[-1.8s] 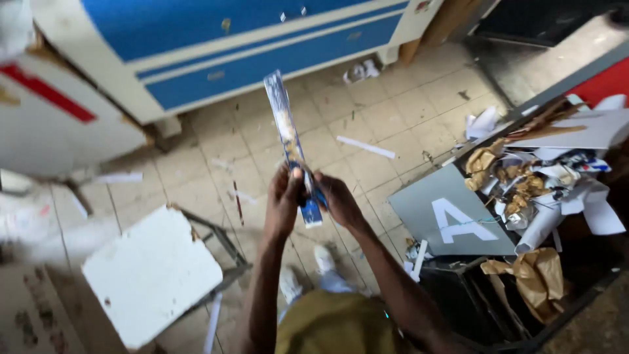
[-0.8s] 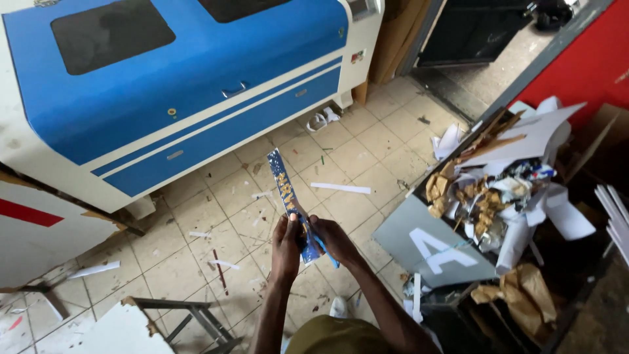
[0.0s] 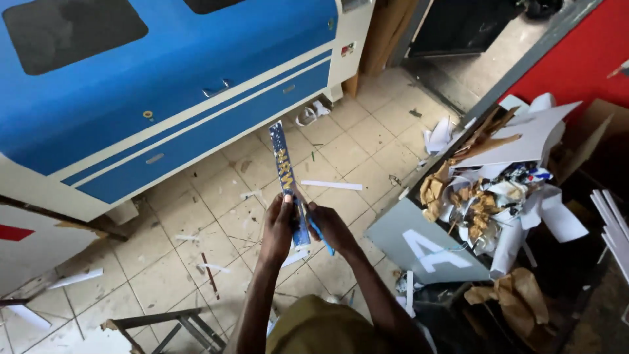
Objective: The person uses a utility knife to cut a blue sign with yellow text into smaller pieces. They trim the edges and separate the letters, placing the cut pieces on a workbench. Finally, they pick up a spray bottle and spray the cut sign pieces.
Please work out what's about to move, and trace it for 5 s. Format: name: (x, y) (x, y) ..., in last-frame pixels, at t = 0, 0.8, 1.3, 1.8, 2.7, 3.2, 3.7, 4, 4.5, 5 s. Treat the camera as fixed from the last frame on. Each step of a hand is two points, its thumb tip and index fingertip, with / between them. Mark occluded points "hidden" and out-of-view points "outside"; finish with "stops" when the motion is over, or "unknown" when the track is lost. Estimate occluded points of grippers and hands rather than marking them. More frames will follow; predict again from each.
blue sign strip with yellow lettering: (289, 184) (270, 168) (270, 162) (273, 161) (255, 155) (262, 156) (270, 158) (265, 156) (262, 161) (278, 160)
blue utility knife: (313, 224) (295, 207) (294, 205) (296, 206) (297, 221) (305, 229) (314, 228) (314, 215) (313, 222) (329, 216)
left hand: (290, 196)/(299, 201) (271, 180)/(281, 186) (269, 178)/(280, 183) (272, 176)/(282, 183) (257, 168)/(264, 174) (264, 168)/(271, 175) (272, 173)/(280, 179) (273, 176)/(279, 177) (293, 211)/(287, 211) (306, 210)/(302, 205)
right hand: (310, 203)/(309, 229) (289, 184)/(293, 219) (290, 180)/(292, 212) (290, 176)/(290, 212) (296, 204)/(298, 233) (304, 212)/(306, 242) (300, 216)/(300, 219) (294, 217)/(302, 218) (294, 218)/(299, 220) (311, 215)/(314, 213)

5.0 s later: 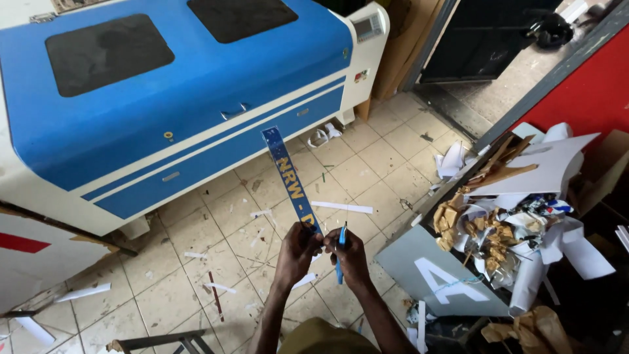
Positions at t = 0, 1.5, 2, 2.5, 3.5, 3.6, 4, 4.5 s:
blue sign strip with yellow lettering: (293, 185) (288, 162) (276, 169) (277, 175) (290, 184) (293, 186) (295, 183) (293, 175)
blue utility knife: (342, 242) (325, 230) (323, 232) (319, 236) (317, 243) (317, 245) (314, 247) (315, 240)
left hand: (319, 236)/(315, 231) (295, 234)/(298, 219) (293, 232)/(292, 217) (294, 233)/(294, 221) (295, 245)/(298, 232) (298, 246)/(300, 232) (299, 245)/(299, 232) (299, 239)/(295, 230)
right hand: (324, 241)/(327, 239) (306, 246)/(307, 231) (304, 243)/(304, 231) (302, 245)/(302, 238) (306, 257)/(307, 252) (305, 256)/(305, 254) (306, 255)/(307, 256) (309, 245)/(310, 250)

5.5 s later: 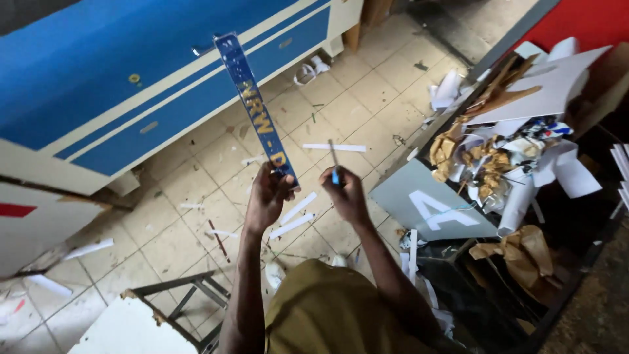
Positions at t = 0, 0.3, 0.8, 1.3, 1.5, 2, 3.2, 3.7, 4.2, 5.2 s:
blue sign strip with yellow lettering: (258, 114) (255, 112) (268, 113) (295, 124) (305, 134) (318, 147) (325, 159) (326, 151) (306, 181) (241, 132)
blue utility knife: (335, 173) (344, 172) (345, 174) (332, 177) (334, 178) (342, 165) (355, 156) (361, 154) (327, 197) (305, 177)
left hand: (291, 177)/(287, 165) (289, 175)/(287, 166) (298, 180)/(296, 173) (308, 196)/(306, 191) (310, 208)/(308, 203) (309, 221)/(307, 216) (307, 219)/(310, 215) (301, 188)/(297, 181) (286, 172)/(314, 190) (250, 163)/(267, 172)
right hand: (321, 179)/(322, 182) (327, 179)/(328, 170) (326, 177)/(323, 171) (307, 182)/(309, 182) (309, 186)/(316, 184) (319, 170)/(330, 172) (332, 156)/(340, 158) (336, 148)/(338, 151) (313, 182)/(313, 184) (306, 163)/(292, 176)

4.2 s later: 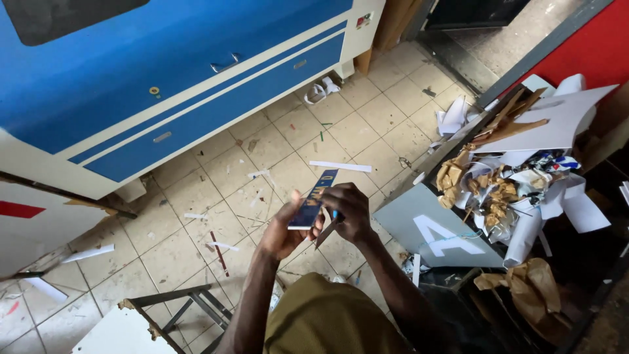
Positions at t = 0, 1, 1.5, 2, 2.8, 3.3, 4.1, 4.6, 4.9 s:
blue sign strip with yellow lettering: (314, 200) (255, 149) (276, 160) (278, 160) (285, 162) (286, 153) (307, 156) (339, 169) (326, 170)
blue utility knife: (334, 216) (312, 196) (300, 197) (300, 199) (309, 205) (318, 225) (369, 212) (359, 207) (345, 210)
left hand: (295, 189)/(321, 208) (261, 179)/(277, 188) (277, 179)/(291, 193) (280, 175)/(292, 189) (287, 171)/(298, 186) (286, 163)/(295, 177) (304, 169)/(310, 184) (334, 187)/(339, 198) (321, 186)/(330, 195)
right hand: (321, 201)/(321, 203) (315, 182)/(300, 194) (301, 172)/(294, 194) (298, 174)/(291, 198) (311, 187)/(303, 212) (321, 209)/(314, 236) (365, 217)/(370, 200) (344, 205)/(347, 194) (328, 205)/(332, 193)

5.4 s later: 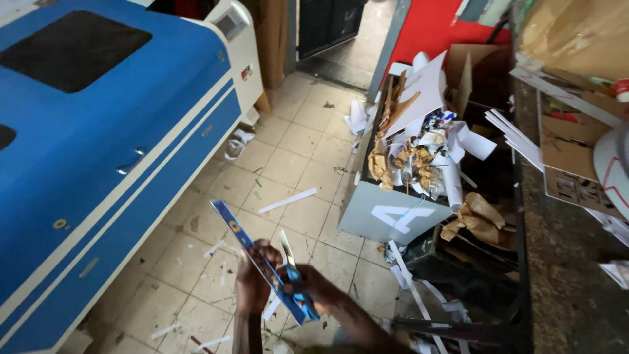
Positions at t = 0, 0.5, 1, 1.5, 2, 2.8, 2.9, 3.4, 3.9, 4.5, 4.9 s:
blue sign strip with yellow lettering: (261, 262) (292, 276) (316, 268) (312, 285) (312, 284) (331, 281) (334, 279) (326, 268) (310, 255) (292, 241) (290, 239)
blue utility knife: (296, 275) (321, 289) (342, 278) (346, 251) (349, 245) (340, 237) (341, 236) (332, 245) (323, 263) (327, 289) (332, 294)
left hand: (244, 249)/(268, 243) (289, 259)/(290, 274) (311, 248)/(315, 257) (304, 247)/(315, 258) (307, 241)/(319, 256) (328, 239)/(339, 258) (330, 237)/(341, 256) (320, 231)/(330, 244) (295, 219)/(307, 233) (275, 207)/(287, 219) (269, 209)/(283, 219)
right hand: (283, 289)/(283, 281) (305, 286)/(301, 280) (318, 281)/(322, 269) (343, 257)/(338, 254) (346, 248)/(341, 246) (351, 233)/(339, 246) (351, 230)/(341, 247) (342, 238)/(332, 259) (330, 256)/(325, 280) (329, 279)/(330, 302) (336, 281)/(340, 305)

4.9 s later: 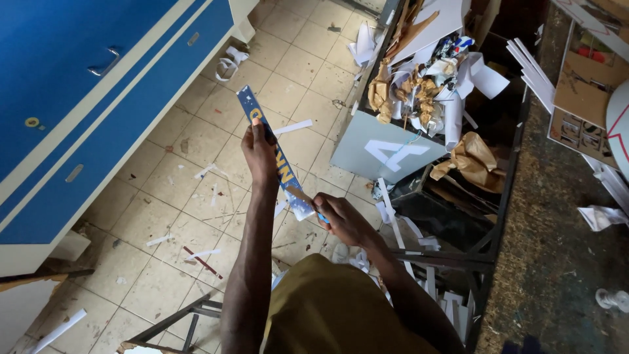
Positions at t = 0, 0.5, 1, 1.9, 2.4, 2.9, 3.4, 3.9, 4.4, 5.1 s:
blue sign strip with yellow lettering: (276, 154) (264, 155) (265, 161) (291, 161) (295, 176) (310, 202) (339, 217) (330, 237) (309, 274) (340, 268)
blue utility knife: (314, 208) (323, 213) (334, 186) (329, 190) (340, 193) (357, 198) (356, 223) (344, 256) (330, 294) (367, 330)
left hand: (256, 120)/(270, 133) (242, 122)/(254, 136) (249, 133)/(258, 147) (275, 137)/(286, 143) (309, 178)/(307, 177) (289, 184)/(287, 181) (343, 232)/(353, 230) (302, 277)/(308, 270) (299, 314)/(304, 330) (334, 316)/(338, 336)
right hand: (320, 197)/(320, 219) (324, 205)/(327, 221) (333, 195)/(335, 171) (313, 200)/(314, 183) (326, 209)/(328, 190) (346, 207)/(347, 196) (344, 212)/(336, 206) (326, 260)/(336, 246) (312, 290)/(320, 282) (376, 308)/(361, 319)

